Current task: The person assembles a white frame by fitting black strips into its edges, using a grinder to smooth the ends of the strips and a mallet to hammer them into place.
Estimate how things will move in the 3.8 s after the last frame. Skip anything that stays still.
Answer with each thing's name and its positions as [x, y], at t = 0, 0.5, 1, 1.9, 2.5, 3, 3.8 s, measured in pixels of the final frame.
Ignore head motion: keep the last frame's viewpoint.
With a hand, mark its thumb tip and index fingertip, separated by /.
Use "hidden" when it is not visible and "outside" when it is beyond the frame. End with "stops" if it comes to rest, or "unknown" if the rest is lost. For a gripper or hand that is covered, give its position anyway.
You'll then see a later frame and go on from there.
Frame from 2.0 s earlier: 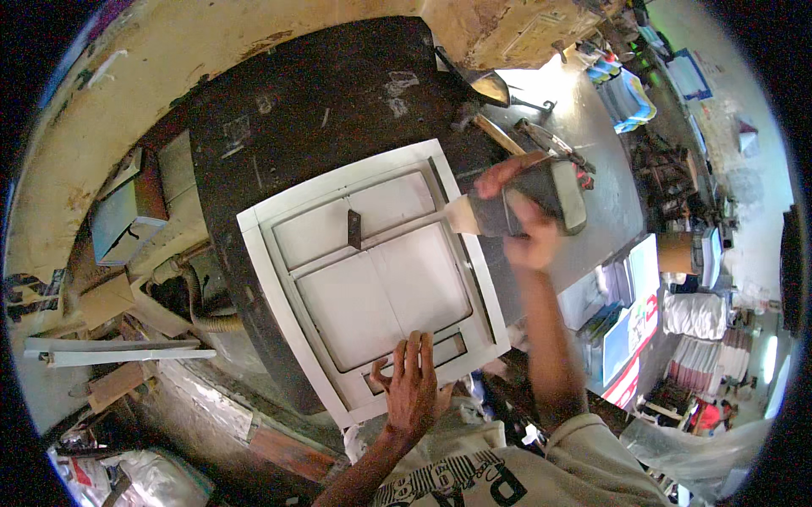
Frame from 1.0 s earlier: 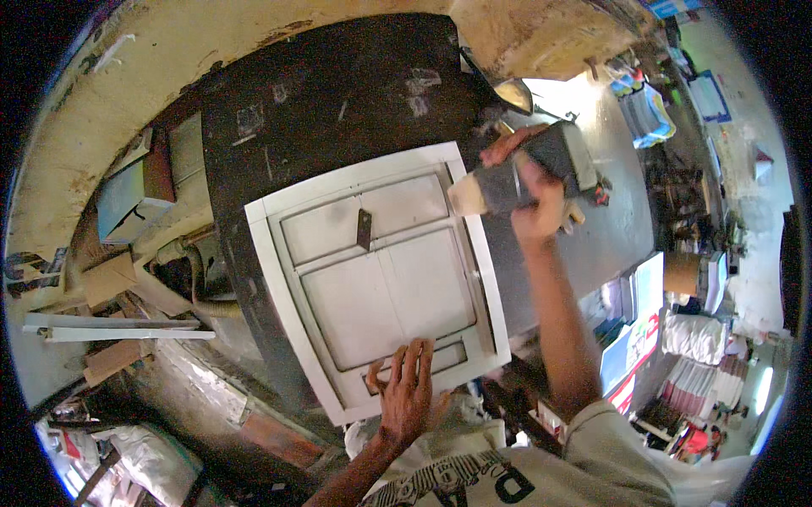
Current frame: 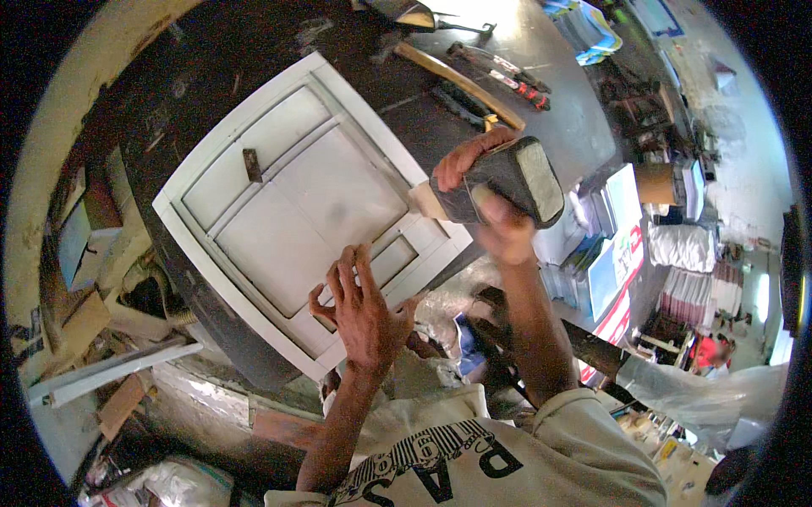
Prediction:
wooden mallet wrapped in black tape: [488, 188] [501, 200] [426, 99] [513, 81] [497, 209] [494, 170] [485, 142]
white frame board with inset strips: [308, 213] [306, 211] [309, 232] [299, 221] [297, 211] [294, 210] [284, 234]
left hand: [417, 297]/[365, 243] [406, 301]/[362, 250] [409, 327]/[367, 277] [403, 311]/[357, 260] [400, 292]/[353, 239] [400, 296]/[351, 244] [315, 152]/[267, 121]
right hand: [533, 215]/[520, 152] [517, 226]/[502, 176] [450, 90]/[423, 55] [519, 70]/[459, 18] [507, 213]/[502, 189] [475, 201]/[481, 118] [369, 106]/[379, 92]

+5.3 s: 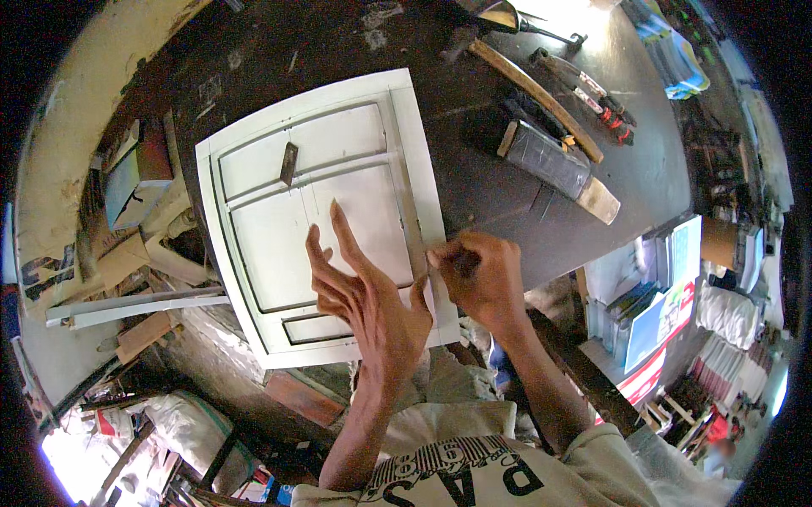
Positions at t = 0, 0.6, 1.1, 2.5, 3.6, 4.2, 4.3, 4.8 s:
white frame board with inset strips: [324, 222] [324, 222] [324, 222] [324, 222] [331, 222] [337, 234] [346, 233] [335, 226]
black and yellow pliers: [535, 120] [535, 120] [535, 120] [558, 144] [487, 190] [522, 306] [532, 306] [544, 282]
left hand: [420, 276]/[335, 210] [435, 341]/[351, 280] [415, 413]/[391, 378] [352, 376]/[276, 355] [330, 361]/[256, 348] [347, 356]/[278, 357] [341, 358]/[276, 357] [349, 387]/[313, 371]
right hand: [444, 256]/[450, 253] [461, 328]/[464, 320] [458, 329]/[467, 300] [584, 95]/[562, 74] [453, 137]/[428, 120] [505, 287]/[494, 270] [513, 291]/[503, 270] [526, 281]/[516, 257]

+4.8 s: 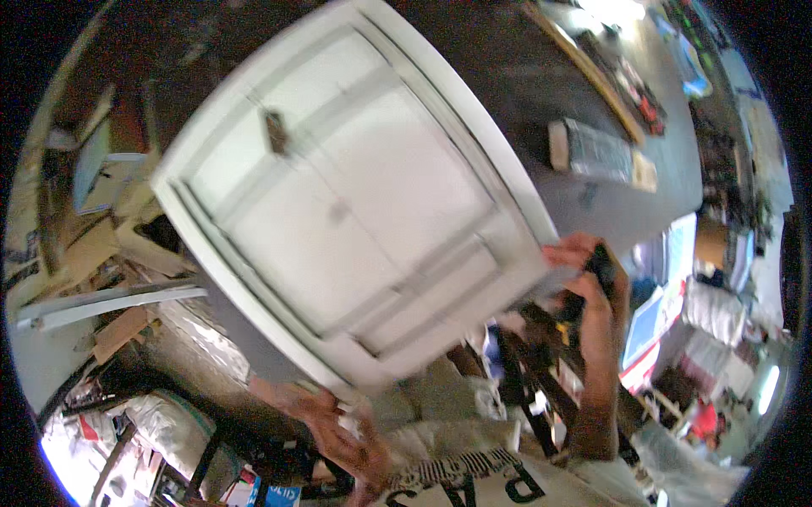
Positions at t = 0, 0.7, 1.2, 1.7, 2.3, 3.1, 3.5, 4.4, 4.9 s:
white frame board with inset strips: [349, 203] [342, 177] stops
black and yellow pliers: [594, 276] [630, 120] hidden hidden hidden hidden hidden hidden hidden
rusty metal cutter lever: hidden hidden hidden outside outside outside outside [194, 505] outside
left hand: [358, 402]/[312, 383] [399, 396]/[355, 377] [281, 426]/[228, 406] outside outside outside outside outside outside
right hand: [576, 275]/[559, 248] [623, 110]/[633, 88] [230, 417]/[235, 396] [145, 368]/[142, 360] [148, 498]/[147, 496] [179, 497]/[179, 493] [177, 498]/[176, 494] [176, 501]/[171, 489] outside

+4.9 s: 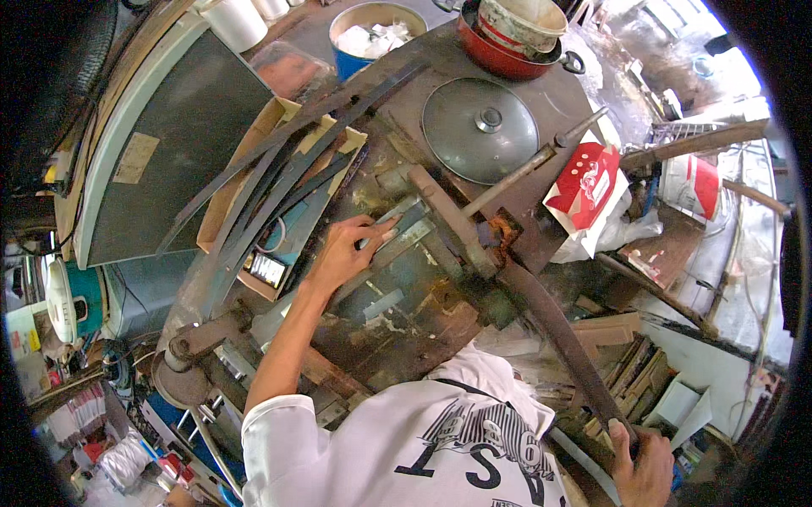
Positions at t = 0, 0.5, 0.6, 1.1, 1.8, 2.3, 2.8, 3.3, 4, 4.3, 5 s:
long black metal strip: [396, 226] [395, 225] [402, 224] [358, 218] outside outside outside stops
rusty metal cutter lever: [558, 336] [551, 344] [546, 349] [502, 331] [556, 440] stops
left hand: [386, 238]/[394, 221] [377, 240]/[396, 222] [374, 243]/[393, 228] [361, 221]/[358, 217] outside outside outside outside outside outside outside
right hand: [615, 435]/[626, 443] [613, 426]/[626, 436] [594, 420]/[603, 427] [530, 374]/[538, 375] outside outside outside outside outside outside outside

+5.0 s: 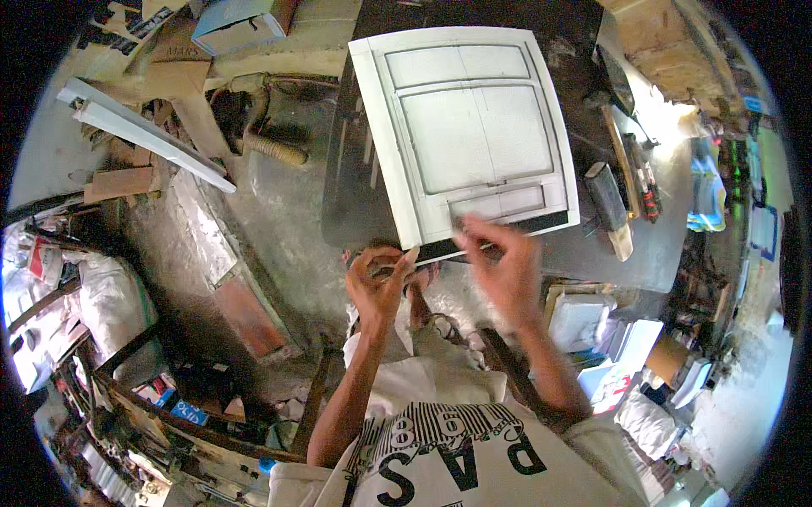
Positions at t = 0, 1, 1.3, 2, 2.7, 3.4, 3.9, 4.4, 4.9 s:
long black metal strip: [492, 236] [488, 232] [281, 289] [58, 337] [113, 444] [146, 445] [139, 441] [138, 442] [147, 456]
small dark metal blade piece: [458, 223] [467, 244] hidden hidden hidden hidden hidden hidden hidden
rusty metal cutter lever: [80, 381] [80, 381] [80, 381] [80, 381] [80, 381] [99, 378] [92, 388] [93, 386] [119, 379]
left hand: [405, 257]/[394, 256] [405, 254]/[393, 253] [249, 285]/[207, 249] [66, 354]/[66, 348] [119, 452]/[123, 452] [153, 450]/[148, 449] [143, 444]/[138, 441] [143, 445]/[136, 442] [148, 457]/[149, 458]
right hand: [461, 226]/[459, 213] [473, 262]/[475, 245] [331, 286]/[300, 196] [52, 341]/[57, 332] unknown

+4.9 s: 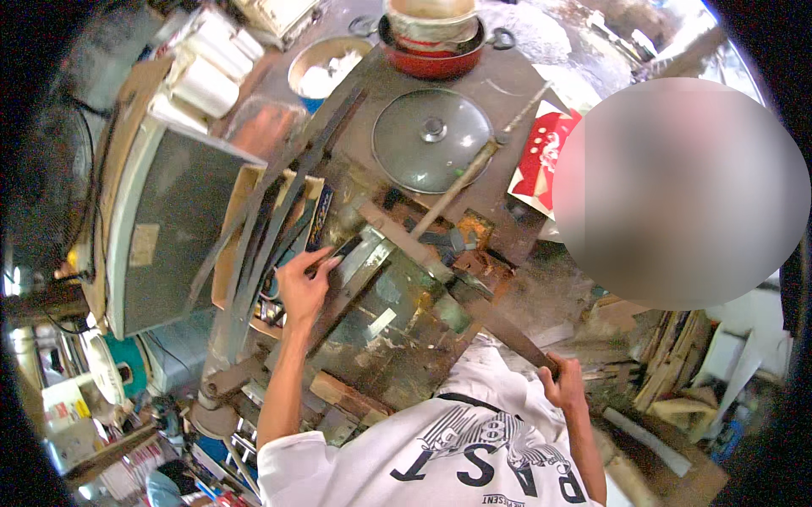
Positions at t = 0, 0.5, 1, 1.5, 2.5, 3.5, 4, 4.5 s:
long black metal strip: [336, 253] [612, 440] outside outside outside outside outside outside
rusty metal cutter lever: [507, 332] [611, 433] stops
left hand: [333, 258]/[329, 248] [640, 415]/[663, 376] outside outside outside outside outside outside
right hand: [536, 368]/[546, 369] [548, 496]/[566, 464] outside outside outside outside outside outside

